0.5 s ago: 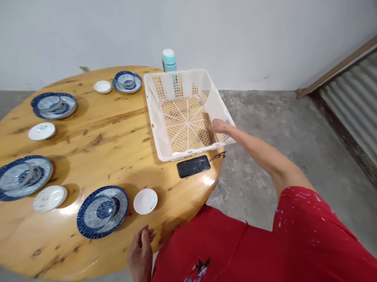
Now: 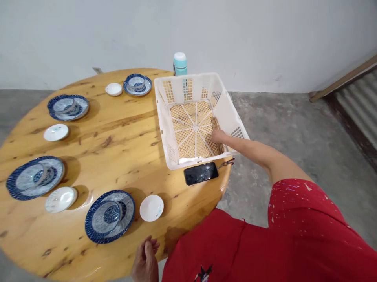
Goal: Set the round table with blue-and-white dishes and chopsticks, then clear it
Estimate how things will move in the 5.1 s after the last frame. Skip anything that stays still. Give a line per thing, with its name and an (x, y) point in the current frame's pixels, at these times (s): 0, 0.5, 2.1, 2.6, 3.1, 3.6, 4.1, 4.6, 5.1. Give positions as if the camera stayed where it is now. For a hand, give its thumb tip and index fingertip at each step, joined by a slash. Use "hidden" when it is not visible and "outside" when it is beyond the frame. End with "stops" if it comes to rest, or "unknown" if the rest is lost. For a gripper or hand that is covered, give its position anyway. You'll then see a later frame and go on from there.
bundle of wooden chopsticks: (214, 136) (210, 137) (236, 141) (177, 222) (182, 226) (172, 210) (131, 261) (113, 265) (112, 262)
left hand: (149, 241)/(151, 239) (148, 241)/(150, 238) (144, 248)/(148, 242) (180, 245)/(172, 215) (192, 231)/(189, 231) (181, 213)/(180, 210) (127, 250)/(141, 241) (111, 250)/(125, 239) (108, 248)/(122, 238)

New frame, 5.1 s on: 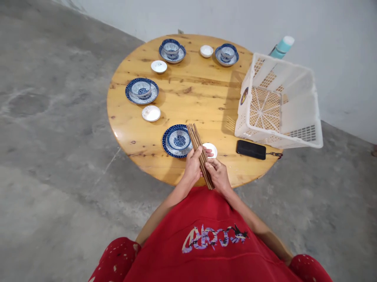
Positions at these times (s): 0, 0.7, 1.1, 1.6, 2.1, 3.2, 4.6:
bundle of wooden chopsticks: (201, 156) (201, 157) (183, 154) (169, 164) stops
left hand: (203, 146)/(204, 148) (203, 145)/(205, 148) (185, 145)/(187, 147) (171, 157)/(174, 159) (171, 156)/(174, 158) (175, 156)/(177, 157) (175, 158)/(177, 160)
right hand: (205, 163)/(205, 164) (207, 162)/(205, 162) (213, 156)/(212, 159) (210, 156)/(209, 157) unknown

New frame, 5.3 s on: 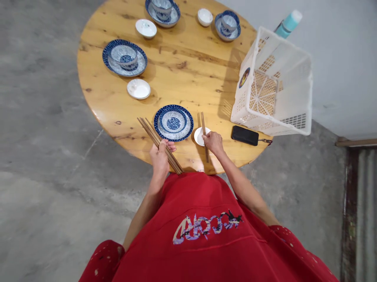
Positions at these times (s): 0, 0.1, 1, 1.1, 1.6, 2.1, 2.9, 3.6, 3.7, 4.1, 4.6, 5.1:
bundle of wooden chopsticks: (161, 146) (160, 147) (158, 148) (158, 148) (162, 142) (168, 160) (188, 202) (178, 205) (173, 206) (171, 200) (166, 218) (99, 218)
left hand: (165, 140)/(168, 142) (165, 141)/(167, 142) (161, 141)/(164, 144) (161, 141)/(164, 143) (167, 137)/(170, 139) (171, 151)/(173, 153) (194, 194)/(192, 190) (179, 197)/(179, 194) (176, 195)/(176, 193) (176, 194)/(175, 190) (169, 216)/(169, 208) (94, 210)/(107, 198)
right hand: (204, 136)/(206, 139) (203, 136)/(204, 140) (201, 135)/(200, 142) (201, 135)/(200, 142) (187, 150)/(187, 151) (177, 172)/(180, 178) (198, 208)/(203, 213) (200, 171)/(203, 175) (201, 169)/(204, 174) (187, 200)/(187, 202) (178, 221)/(177, 219) (142, 209)/(150, 209)

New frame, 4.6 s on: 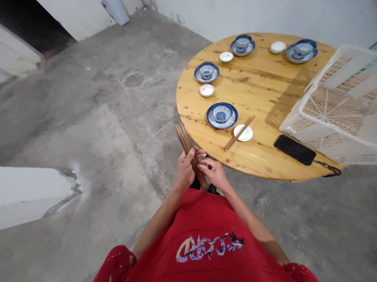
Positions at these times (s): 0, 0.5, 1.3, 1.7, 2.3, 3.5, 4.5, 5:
bundle of wooden chopsticks: (191, 157) (161, 136) (116, 115) (121, 90) (160, 49) (177, 40) (190, 58) (177, 49)
pair of wooden chopsticks: hidden (175, 136) (184, 93) (191, 89) (160, 49) (175, 49) (186, 70) (201, 80)
left hand: (195, 149)/(196, 151) (163, 127)/(168, 130) (118, 108)/(122, 112) (125, 85)/(127, 90) (166, 47)/(170, 56) (179, 40)/(179, 47) (190, 59)/(191, 64) (181, 49)/(183, 54)
right hand: (198, 166)/(197, 168) (180, 147)/(183, 153) (184, 102)/(185, 104) (188, 100)/(188, 104) (157, 64)/(159, 72) (170, 60)/(172, 65) (184, 76)/(183, 82) (199, 86)/(201, 90)

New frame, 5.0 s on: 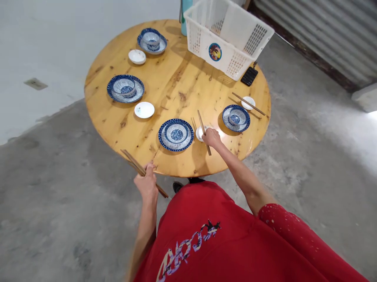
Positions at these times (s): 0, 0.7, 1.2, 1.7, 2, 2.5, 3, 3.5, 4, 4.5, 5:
bundle of wooden chopsticks: (145, 174) (142, 185) (142, 188) (145, 189) (145, 189) (145, 189) (146, 185) (159, 163) (149, 174) (77, 202) (6, 203)
left hand: (152, 164)/(153, 163) (148, 175)/(149, 174) (149, 178)/(150, 176) (152, 179)/(152, 177) (152, 178)/(153, 176) (152, 179)/(153, 177) (153, 176)/(154, 174) (157, 149)/(164, 149) (141, 160)/(150, 156) (63, 188)/(86, 179) (1, 193)/(39, 181)
right hand: (206, 137)/(206, 136) (204, 137)/(207, 138) (202, 135)/(205, 137) (203, 136)/(205, 137) (203, 135)/(205, 137) (204, 136)/(205, 137) (203, 136)/(206, 137) (179, 154)/(180, 157) (158, 178)/(166, 182) (96, 208)/(106, 208) (59, 212)/(69, 213)

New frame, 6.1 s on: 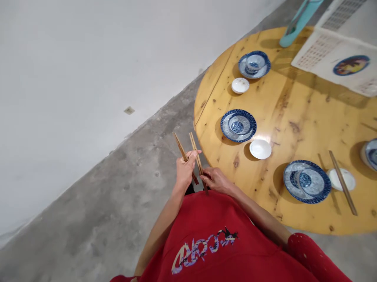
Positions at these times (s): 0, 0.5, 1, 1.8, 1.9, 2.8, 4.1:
bundle of wooden chopsticks: (186, 157) (181, 120) (195, 123) (196, 121) (191, 124) (188, 127) (183, 125)
pair of wooden chopsticks: (198, 161) (180, 128) (191, 122) (260, 149) (259, 148) (259, 143) (245, 133)
left hand: (197, 152)/(200, 153) (193, 121)/(195, 126) (205, 121)/(207, 126) (207, 120)/(208, 123) (202, 121)/(204, 124) (198, 126)/(199, 127) (194, 109)/(198, 116)
right hand: (201, 177)/(204, 182) (187, 146)/(185, 149) (192, 140)/(190, 145) (253, 157)/(251, 161) (253, 156)/(253, 160) (254, 151)/(255, 155) (181, 133)/(181, 140)

